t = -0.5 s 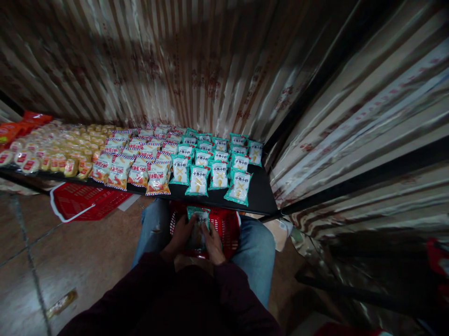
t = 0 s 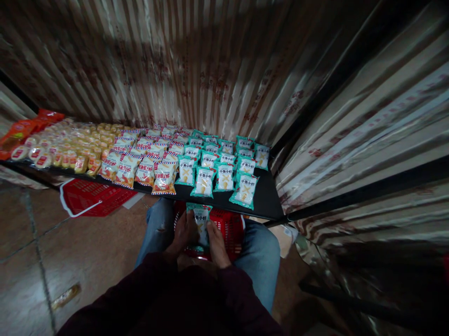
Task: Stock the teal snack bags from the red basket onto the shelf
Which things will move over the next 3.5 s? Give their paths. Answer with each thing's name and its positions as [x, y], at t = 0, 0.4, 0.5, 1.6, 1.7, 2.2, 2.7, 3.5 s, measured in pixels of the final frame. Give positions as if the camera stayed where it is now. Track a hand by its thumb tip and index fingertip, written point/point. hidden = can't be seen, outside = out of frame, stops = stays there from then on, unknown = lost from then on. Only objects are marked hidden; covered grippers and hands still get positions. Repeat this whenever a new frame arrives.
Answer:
teal snack bag: [199, 223] [196, 211] [192, 205] [187, 179] [188, 178] [187, 175] [188, 173] [187, 178]
right hand: [208, 222]/[203, 219] [196, 220]/[197, 210] [192, 213]/[194, 203] [200, 190]/[200, 181] [201, 191]/[201, 181] [201, 187]/[202, 177] [201, 189]/[200, 175] [204, 207]/[203, 196]

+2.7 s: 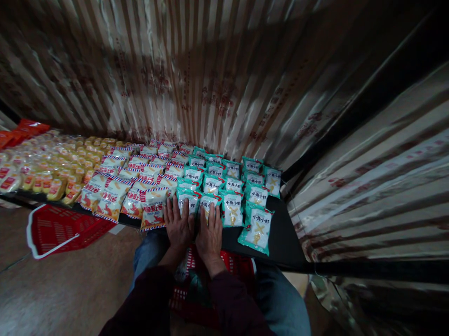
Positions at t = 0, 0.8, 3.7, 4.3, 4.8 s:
teal snack bag: [187, 203] [185, 212] [183, 218] stops
left hand: [191, 214]/[187, 200] [190, 225]/[184, 209] [218, 335]/[231, 327] unknown
right hand: [203, 224]/[201, 207] [206, 252]/[204, 237] [222, 277]/[218, 281] [216, 297]/[218, 285] [230, 299]/[233, 272]

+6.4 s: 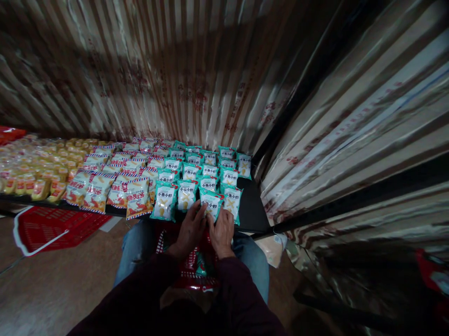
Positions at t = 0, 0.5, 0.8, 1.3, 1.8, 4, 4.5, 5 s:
teal snack bag: [210, 207] [210, 205] [211, 204] [210, 203] [210, 205] hidden [249, 176] [246, 177]
left hand: [203, 219]/[207, 205] [207, 216]/[208, 202] [209, 214]/[210, 201] [215, 215]/[216, 199] [216, 219]/[217, 205] unknown
right hand: [209, 214]/[217, 204] [224, 211]/[234, 200] [224, 205]/[236, 193] [222, 202]/[232, 189] [222, 212]/[222, 202] unknown

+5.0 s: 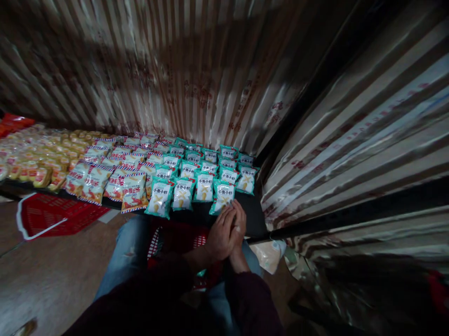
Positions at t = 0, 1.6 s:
teal snack bag: [202, 273] [190, 255]
left hand: [238, 230]/[238, 213] [181, 256]/[190, 248]
right hand: [235, 218]/[232, 205] [198, 251]/[204, 245]

